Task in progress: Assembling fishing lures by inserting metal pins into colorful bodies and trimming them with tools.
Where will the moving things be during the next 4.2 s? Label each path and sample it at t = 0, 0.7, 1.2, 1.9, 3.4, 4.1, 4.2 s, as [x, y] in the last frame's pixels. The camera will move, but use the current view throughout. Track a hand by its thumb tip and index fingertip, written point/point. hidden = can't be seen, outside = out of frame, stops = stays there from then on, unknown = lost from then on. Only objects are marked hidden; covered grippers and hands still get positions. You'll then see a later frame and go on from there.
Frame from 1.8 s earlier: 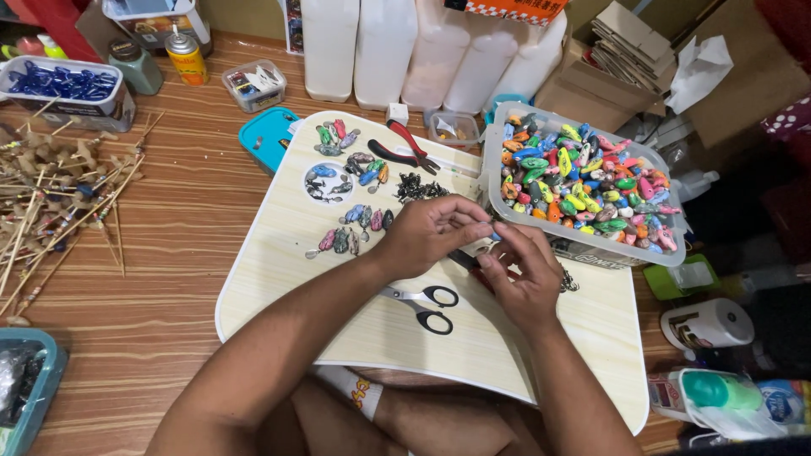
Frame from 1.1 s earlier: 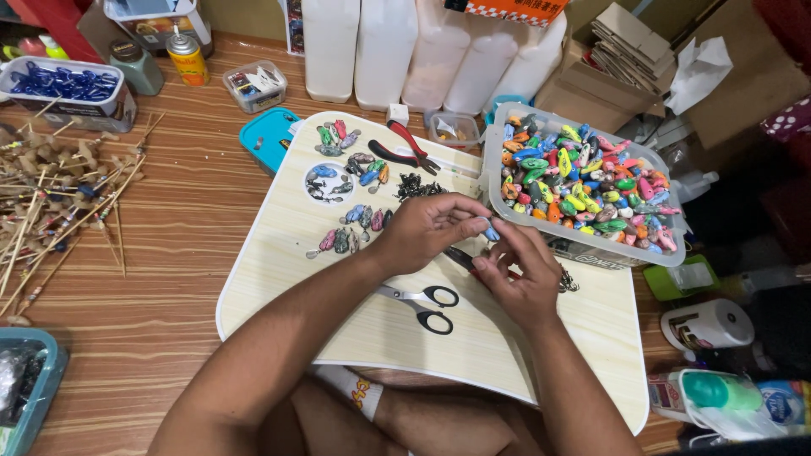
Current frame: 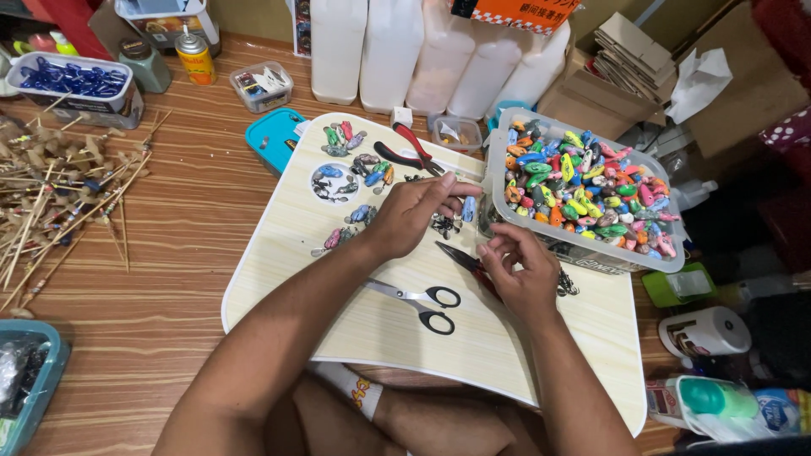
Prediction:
blue fishing lure: [469, 208] [388, 216] [388, 259] [380, 263] [371, 249] stops
left hand: [447, 178]/[474, 188] [389, 202]/[397, 193] [390, 223]/[394, 244] [364, 261]/[366, 236] [366, 243]/[367, 221] [367, 222]/[368, 208] [366, 222]/[367, 209]
right hand: [482, 245]/[493, 227] [471, 250]/[475, 238] [399, 255]/[401, 227] [386, 271]/[384, 254] [467, 228]/[462, 215] [457, 217]/[447, 199] [451, 214]/[444, 194]

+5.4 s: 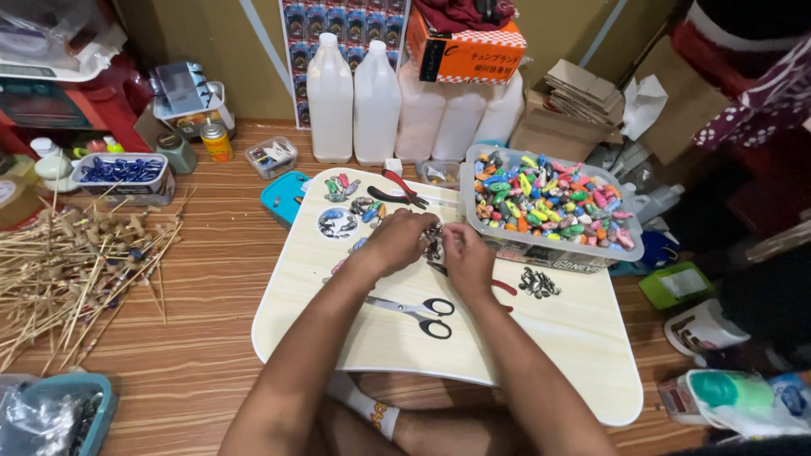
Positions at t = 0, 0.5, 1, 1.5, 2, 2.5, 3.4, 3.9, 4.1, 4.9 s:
left hand: [420, 243]/[434, 224] [428, 234]/[433, 220] [429, 235]/[435, 226] [431, 234]/[434, 224] [434, 229]/[434, 222] [436, 227]/[434, 223] [429, 226]/[430, 222] [422, 221]/[424, 217] [432, 230]/[434, 224] [422, 220]/[433, 216]
right hand: [442, 234]/[443, 228] [449, 229]/[446, 225] [440, 237]/[441, 224] [445, 236]/[443, 224] [446, 236]/[443, 230] [445, 238]/[444, 225] [443, 237]/[444, 226] [448, 238]/[445, 228] [449, 238]/[447, 229] [478, 272]/[477, 264]

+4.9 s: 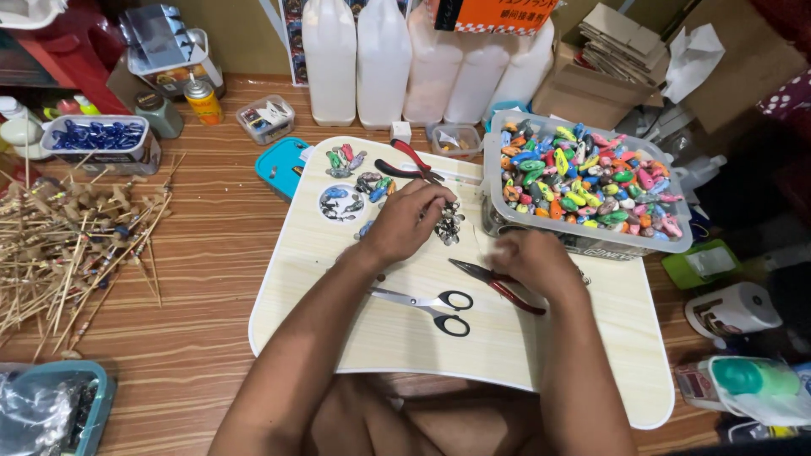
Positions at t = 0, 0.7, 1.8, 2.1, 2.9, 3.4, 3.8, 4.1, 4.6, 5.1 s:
metal hook with thin wire: [452, 205] [459, 215] [465, 220] [479, 239] [480, 232] [483, 245] [484, 236] [485, 226] [536, 230] hidden
left hand: [438, 205]/[450, 200] [451, 213]/[457, 200] [462, 221]/[463, 191] [477, 249]/[484, 200] [473, 226]/[474, 234] [476, 235]/[480, 236] [480, 241]/[485, 230] [476, 235]/[473, 233] [476, 230]/[479, 217] [558, 197]/[569, 154]
right hand: [499, 260]/[497, 250] [486, 220]/[482, 220] [513, 246]/[502, 242] [484, 241]/[483, 240] [493, 232]/[494, 225] [488, 241]/[488, 233] [488, 237]/[490, 228] [502, 226]/[500, 221] [537, 243]/[541, 238] [661, 208]/[664, 205]

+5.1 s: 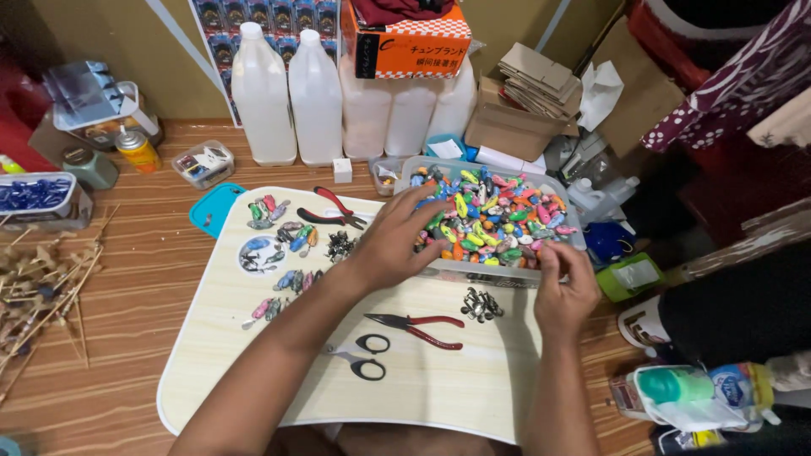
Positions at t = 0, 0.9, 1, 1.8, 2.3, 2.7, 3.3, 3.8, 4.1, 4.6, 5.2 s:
yellow lure body: hidden hidden hidden hidden hidden hidden hidden [450, 188] [450, 185] [434, 259] [300, 316]
left hand: [446, 243]/[451, 204] [443, 211]/[452, 189] [446, 211]/[453, 191] [447, 199]/[447, 181] [456, 217]/[454, 195] [453, 211]/[457, 195] [456, 203]/[476, 195] [453, 196]/[462, 178] [453, 195]/[452, 175] [436, 270]/[439, 249] [308, 333]/[299, 302]
right hand: [545, 245]/[548, 243] [546, 246]/[544, 238] [544, 246]/[542, 238] [550, 246]/[542, 240] [547, 248]/[538, 242] [542, 247]/[532, 242] [531, 247]/[521, 242] [529, 248]/[519, 243] [528, 249]/[517, 244] [518, 258]/[505, 246] [421, 283]/[412, 276]

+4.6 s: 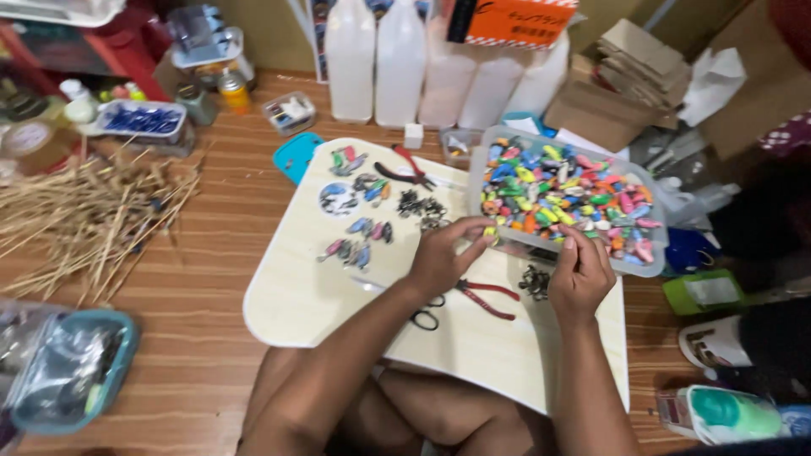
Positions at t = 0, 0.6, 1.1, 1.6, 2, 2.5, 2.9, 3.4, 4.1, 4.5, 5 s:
yellow lure body: [489, 232] [358, 272] [371, 273] [365, 268] [412, 275] [416, 254] [420, 237] stops
black-handled scissors: [403, 299] [403, 299] [400, 297] [431, 291] [456, 296] [451, 291] [442, 288] [433, 285] stops
left hand: [490, 242]/[495, 222] [364, 289]/[358, 259] [373, 289]/[371, 258] [373, 285]/[367, 254] [420, 285]/[418, 262] [410, 248]/[423, 235] [410, 230]/[425, 216] stops
right hand: [573, 239]/[561, 227] [470, 257]/[462, 249] [423, 316]/[424, 298] [443, 320]/[453, 305] [448, 314]/[451, 321] [457, 315]/[455, 328] [448, 315]/[446, 327] [440, 317]/[439, 331] stops

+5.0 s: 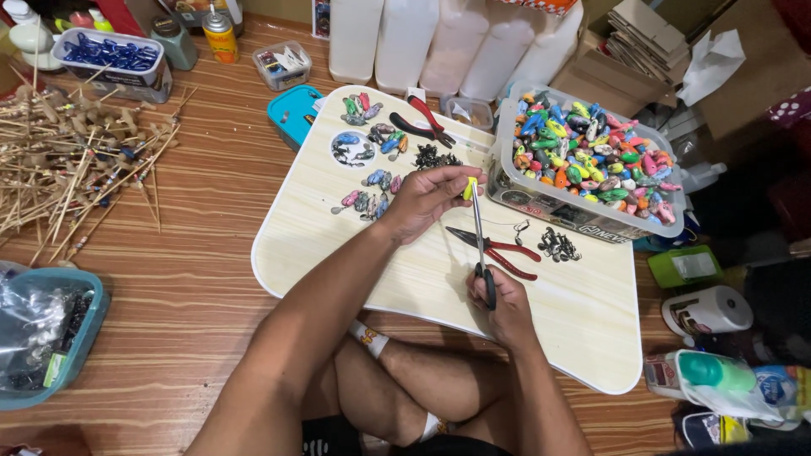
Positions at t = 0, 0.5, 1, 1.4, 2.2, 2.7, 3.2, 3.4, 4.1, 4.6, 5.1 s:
yellow lure body: [470, 187] [467, 188] [467, 185] [467, 189] [474, 215] [473, 219] [472, 220] [471, 223] [472, 224] [479, 206] [475, 201]
black-handled scissors: [482, 248] [480, 248] [483, 252] [491, 259] [488, 245] [488, 246] [487, 247] [487, 247] [487, 247] [510, 244] [506, 244]
left hand: [464, 181]/[477, 169] [463, 179]/[476, 168] [459, 176]/[473, 167] [462, 182]/[474, 170] [471, 209]/[477, 196] [472, 212]/[476, 199] [472, 214]/[474, 202] [473, 215]/[475, 202] [473, 214]/[473, 204] [478, 209]/[483, 193] [480, 207]/[481, 190]
right hand: [477, 277]/[475, 294] [478, 278]/[478, 296] [485, 284]/[478, 298] [495, 288]/[487, 300] [479, 282]/[504, 281] [479, 281]/[503, 282] [479, 282]/[502, 285] [479, 282]/[503, 287] [479, 283]/[500, 294] [499, 275]/[508, 289] [495, 274]/[507, 287]

